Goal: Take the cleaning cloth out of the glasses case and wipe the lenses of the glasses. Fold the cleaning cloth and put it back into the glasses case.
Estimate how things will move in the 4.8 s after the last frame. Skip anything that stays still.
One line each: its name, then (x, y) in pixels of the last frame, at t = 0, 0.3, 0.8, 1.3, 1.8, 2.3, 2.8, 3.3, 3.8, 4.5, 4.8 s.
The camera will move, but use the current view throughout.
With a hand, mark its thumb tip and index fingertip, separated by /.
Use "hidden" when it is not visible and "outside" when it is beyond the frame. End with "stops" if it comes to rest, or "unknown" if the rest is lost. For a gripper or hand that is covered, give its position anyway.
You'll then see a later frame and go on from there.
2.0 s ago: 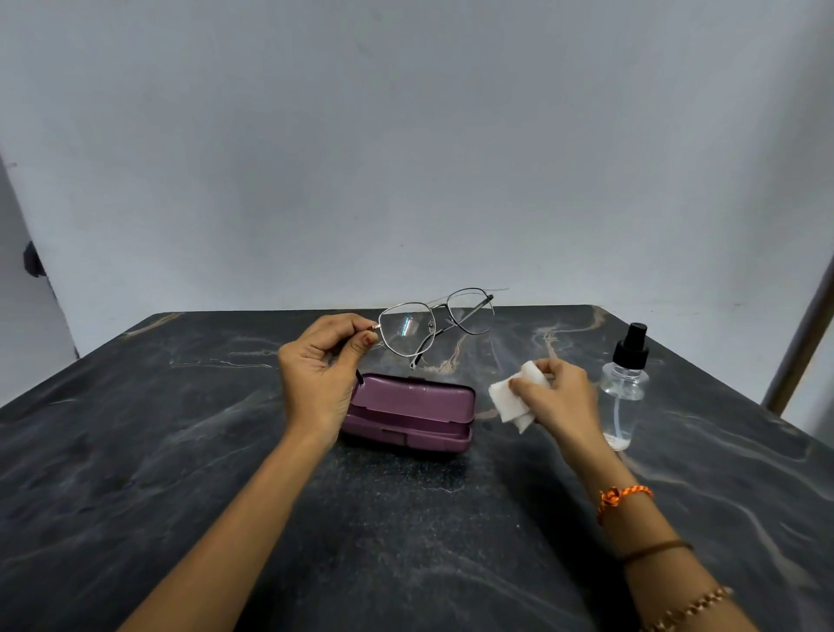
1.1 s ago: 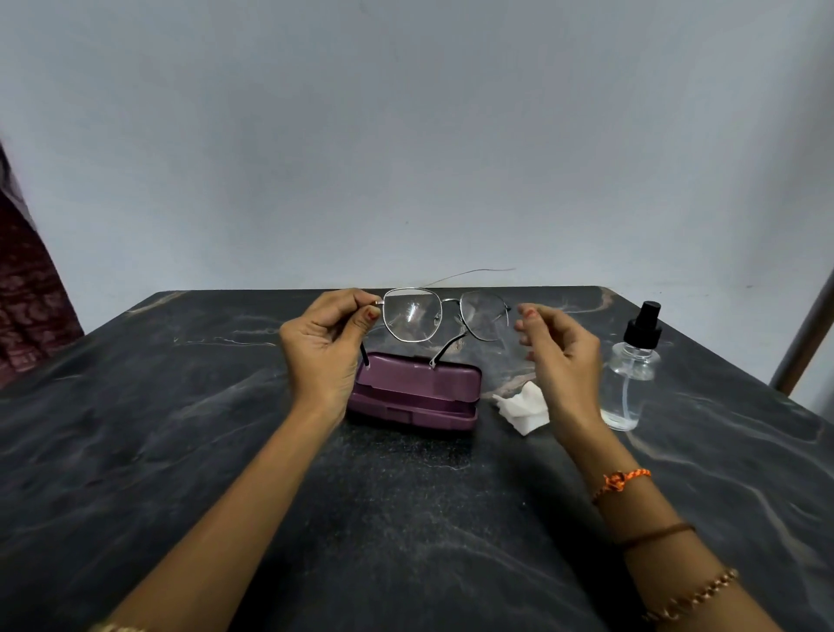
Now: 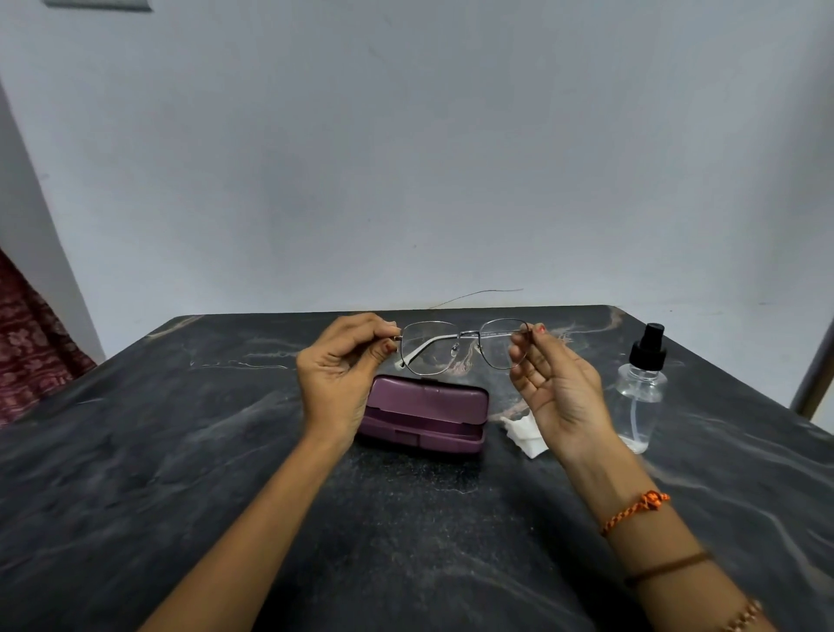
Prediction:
wire-frame glasses: (465, 347) (458, 344) (447, 345) (447, 352) (451, 354) (294, 434) (279, 467) (284, 469) (287, 471) stops
left hand: (399, 341)/(399, 320) (392, 339)/(393, 322) (381, 340)/(384, 322) (385, 345)/(387, 333) (387, 354)/(394, 338) (216, 430)/(221, 406) (212, 473)/(218, 457) (214, 483)/(219, 470) (213, 485)/(219, 469) (315, 393)/(320, 362) (465, 410)/(467, 394)
right hand: (526, 327)/(521, 331) (519, 331)/(514, 334) (509, 334)/(510, 330) (503, 342)/(501, 338) (508, 341)/(506, 342) (363, 420)/(355, 429) (346, 440)/(334, 451) (353, 445)/(340, 449) (355, 446)/(348, 437) (437, 401)/(430, 380) (524, 406)/(521, 394)

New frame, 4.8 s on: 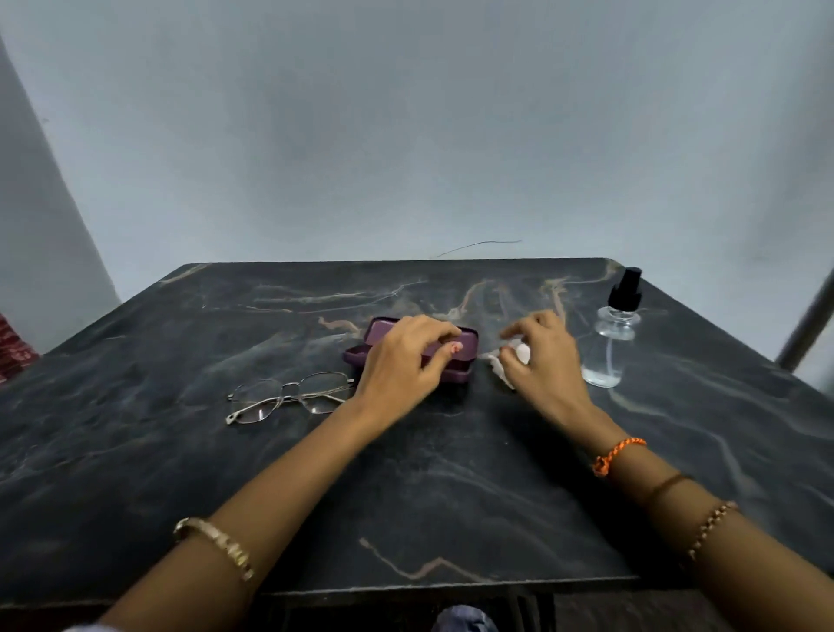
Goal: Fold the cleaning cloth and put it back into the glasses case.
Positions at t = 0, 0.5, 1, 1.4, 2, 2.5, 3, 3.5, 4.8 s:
white cleaning cloth: (509, 361) (509, 367) (492, 286) (432, 281) (405, 301) (410, 339) (406, 361) (406, 367) (457, 376)
purple glasses case: (414, 349) (414, 349) (414, 349) (414, 349) (414, 349) (414, 349) (411, 351) (409, 350) (456, 356)
left hand: (452, 345)/(455, 331) (466, 370)/(463, 354) (465, 307)/(465, 287) (448, 307)/(437, 283) (361, 292)/(351, 269) (361, 331)/(370, 321) (355, 358)/(363, 355) (365, 364)/(371, 353) (416, 382)/(412, 373)
right hand: (507, 344)/(506, 334) (503, 360)/(517, 364) (501, 276)/(500, 286) (441, 279)/(443, 283) (452, 309)/(462, 281) (451, 331)/(453, 340) (448, 362)/(453, 343) (452, 377)/(449, 344) (511, 368)/(510, 360)

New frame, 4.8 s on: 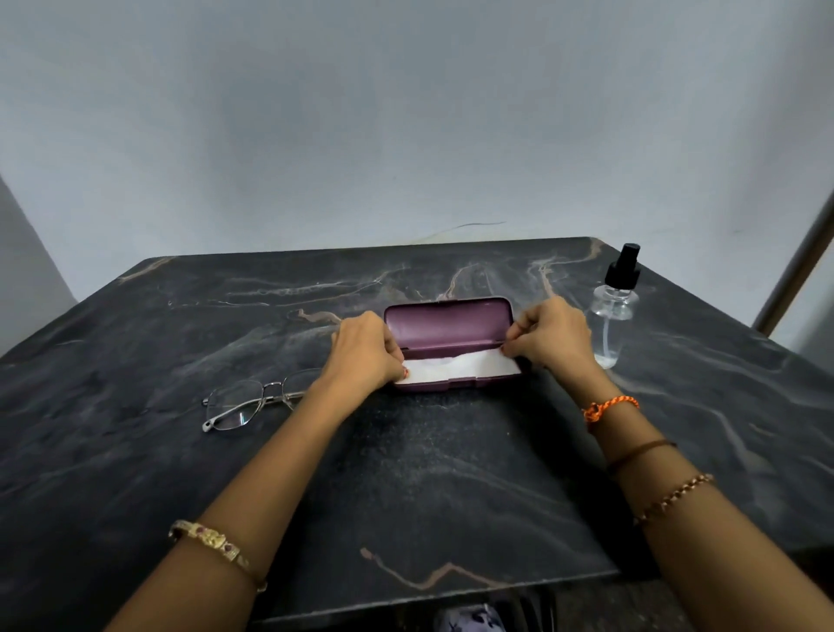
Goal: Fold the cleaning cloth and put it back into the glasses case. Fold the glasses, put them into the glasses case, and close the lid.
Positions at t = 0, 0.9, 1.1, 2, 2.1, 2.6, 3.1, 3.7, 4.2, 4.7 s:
wire-frame glasses: (267, 403) (267, 403) (267, 403) (267, 403) (267, 403) (273, 394) (355, 322) (468, 334) (455, 351) (455, 361)
left hand: (408, 373)/(404, 364) (414, 363)/(395, 364) (413, 354)/(394, 353) (203, 394)/(221, 386) (198, 398)/(217, 390) (202, 401)/(212, 391) (270, 332)/(280, 323) (392, 341)/(399, 334) (392, 355)/(397, 348) (399, 358)/(403, 356)
right hand: (507, 353)/(506, 345) (493, 342)/(510, 349) (496, 321)/(506, 337) (352, 365)/(344, 351) (349, 371)/(343, 353) (342, 369)/(341, 357) (427, 304)/(422, 299) (529, 325)/(518, 334) (520, 338)/(512, 349) (514, 350)/(505, 345)

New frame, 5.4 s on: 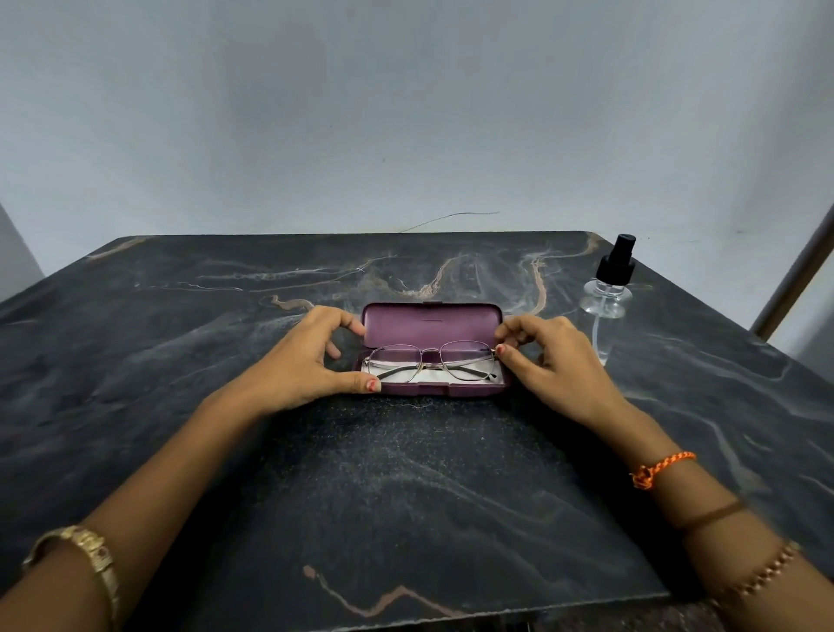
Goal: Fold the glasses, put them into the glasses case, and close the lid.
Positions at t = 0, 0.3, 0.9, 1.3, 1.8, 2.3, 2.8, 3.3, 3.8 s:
purple glasses case: (433, 349) (433, 350) (427, 347) (388, 332) (383, 343) (388, 348) stops
left hand: (379, 381)/(371, 331) (378, 383)/(367, 303) (378, 392)/(364, 300) (349, 375)/(333, 283) (344, 368)/(335, 316) (356, 378)/(365, 317) (347, 372)/(358, 320) (345, 370)/(357, 323) (365, 376)/(358, 307)
right hand: (493, 346)/(488, 338) (471, 376)/(495, 290) (456, 402)/(489, 280) (416, 380)/(443, 271) (414, 375)/(427, 309) (419, 367)/(423, 320) (426, 372)/(427, 327) (426, 370)/(428, 328) (404, 366)/(418, 282)

